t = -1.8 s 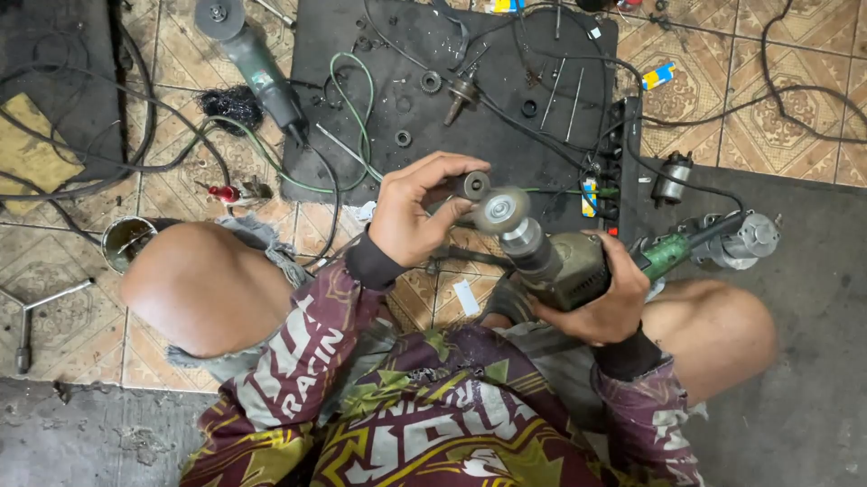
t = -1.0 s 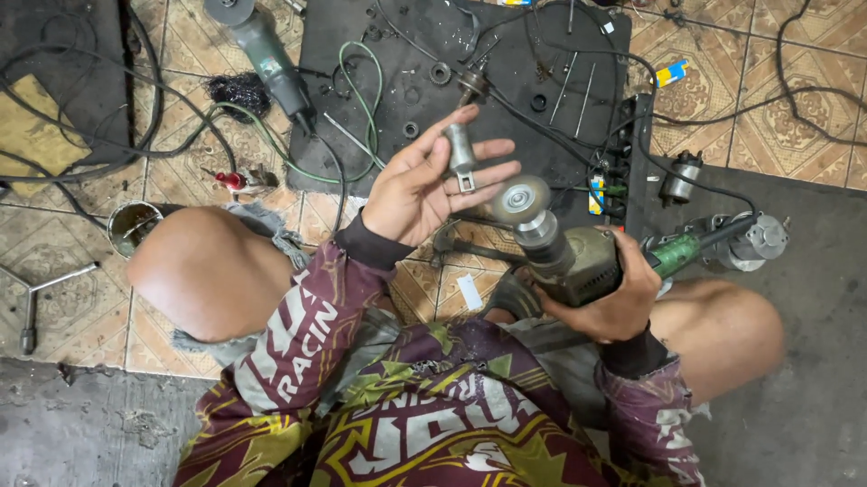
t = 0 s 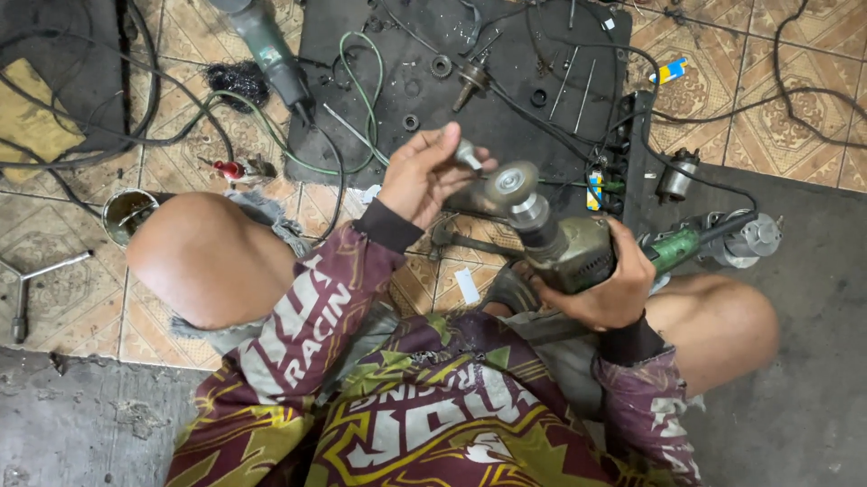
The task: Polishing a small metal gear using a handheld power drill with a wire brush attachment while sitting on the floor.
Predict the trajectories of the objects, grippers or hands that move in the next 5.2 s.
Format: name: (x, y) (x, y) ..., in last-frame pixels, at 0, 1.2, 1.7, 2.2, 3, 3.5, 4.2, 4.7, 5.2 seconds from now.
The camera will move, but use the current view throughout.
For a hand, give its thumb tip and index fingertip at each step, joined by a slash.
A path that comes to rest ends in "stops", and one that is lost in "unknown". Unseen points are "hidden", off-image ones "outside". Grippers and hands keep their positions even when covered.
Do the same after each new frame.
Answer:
small dark metal gear: (410, 122) (410, 122) hidden hidden (475, 164) (481, 169) stops
left hand: (447, 125)/(451, 137) (436, 185)/(429, 173) (417, 138)/(404, 118) (438, 101)/(433, 87) (458, 158)/(481, 138) (463, 163)/(485, 144) stops
right hand: (538, 273)/(591, 220) (541, 269)/(597, 220) (536, 287)/(596, 230) (545, 275)/(608, 217) (537, 276)/(590, 221) (533, 275)/(588, 218) stops

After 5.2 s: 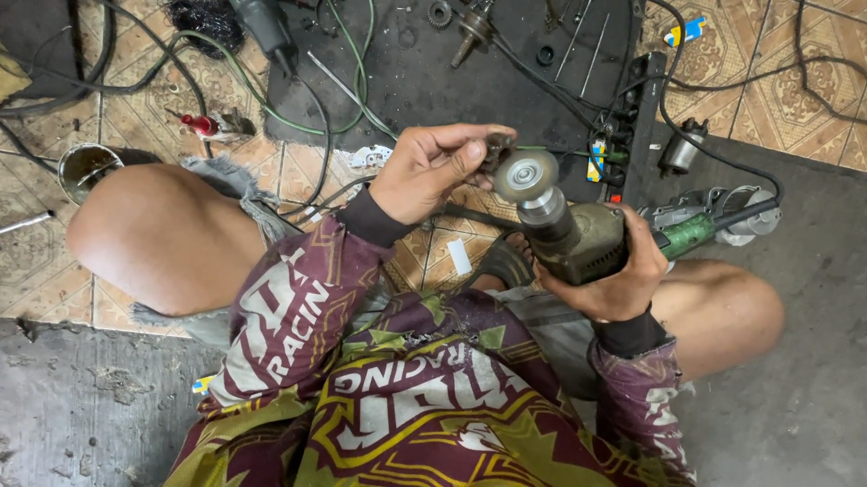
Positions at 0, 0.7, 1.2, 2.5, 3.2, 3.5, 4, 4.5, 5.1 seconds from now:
left hand: (480, 143)/(502, 126) (471, 132)/(495, 113) (486, 146)/(505, 127) (485, 138)/(505, 116) (491, 147)/(508, 124) (493, 149)/(508, 124) (492, 153)/(510, 127) stops

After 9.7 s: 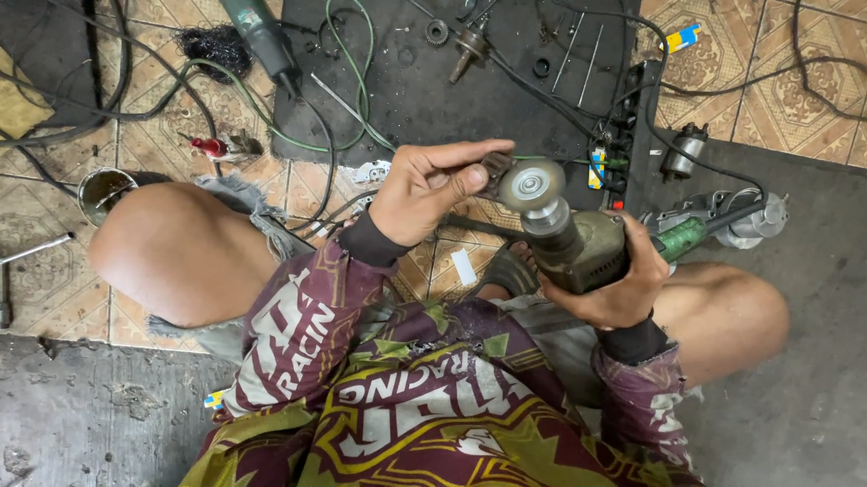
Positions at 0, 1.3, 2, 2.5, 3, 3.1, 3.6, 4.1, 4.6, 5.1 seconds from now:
left hand: (490, 172)/(503, 142) (469, 155)/(496, 139) (471, 162)/(499, 148) (472, 165)/(501, 152) (471, 163)/(498, 147) (471, 163)/(498, 147) (457, 162)/(484, 146) (468, 158)/(494, 140) (474, 167)/(502, 153) (479, 171)/(504, 155)

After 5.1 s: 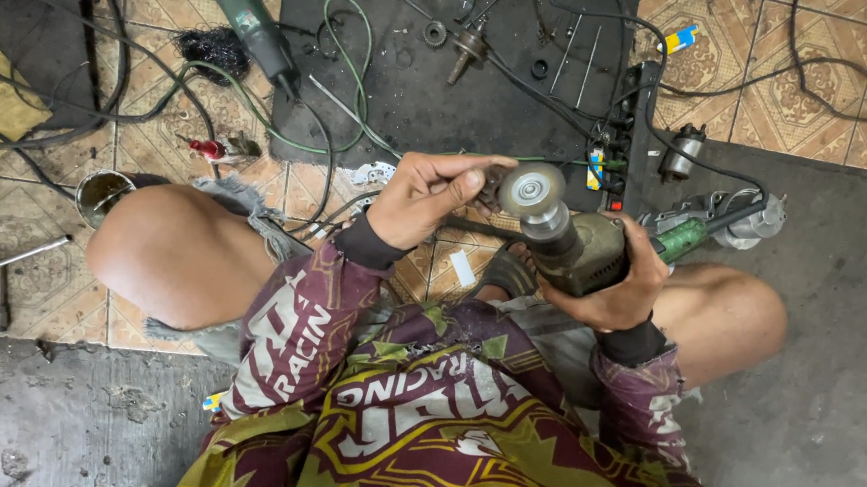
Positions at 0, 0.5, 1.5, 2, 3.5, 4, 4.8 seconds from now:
left hand: (480, 173)/(505, 157) (484, 175)/(507, 157) (484, 176)/(505, 156) (481, 175)/(502, 155) (478, 171)/(500, 151) (474, 168)/(498, 148) (464, 163)/(487, 143)

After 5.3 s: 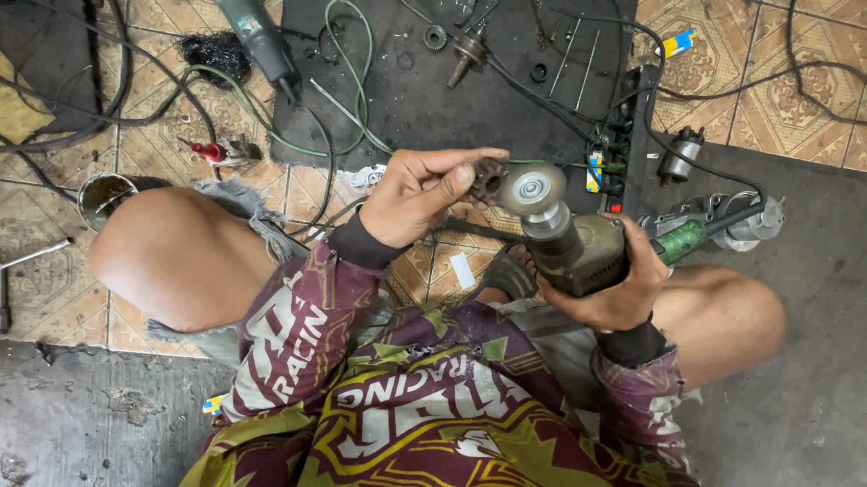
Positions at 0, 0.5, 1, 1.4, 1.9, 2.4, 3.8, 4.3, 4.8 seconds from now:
small dark metal gear: (488, 177) (488, 177) (489, 173) (486, 172) (486, 167) (490, 169) (494, 167) (483, 160) (491, 166)
left hand: (466, 169)/(491, 152) (469, 166)/(493, 148) (469, 165)/(491, 146) (465, 161)/(490, 143) (466, 157)/(489, 139) (470, 159)/(493, 142) (473, 158)/(492, 137) (463, 148)/(488, 126) (472, 155)/(499, 135)

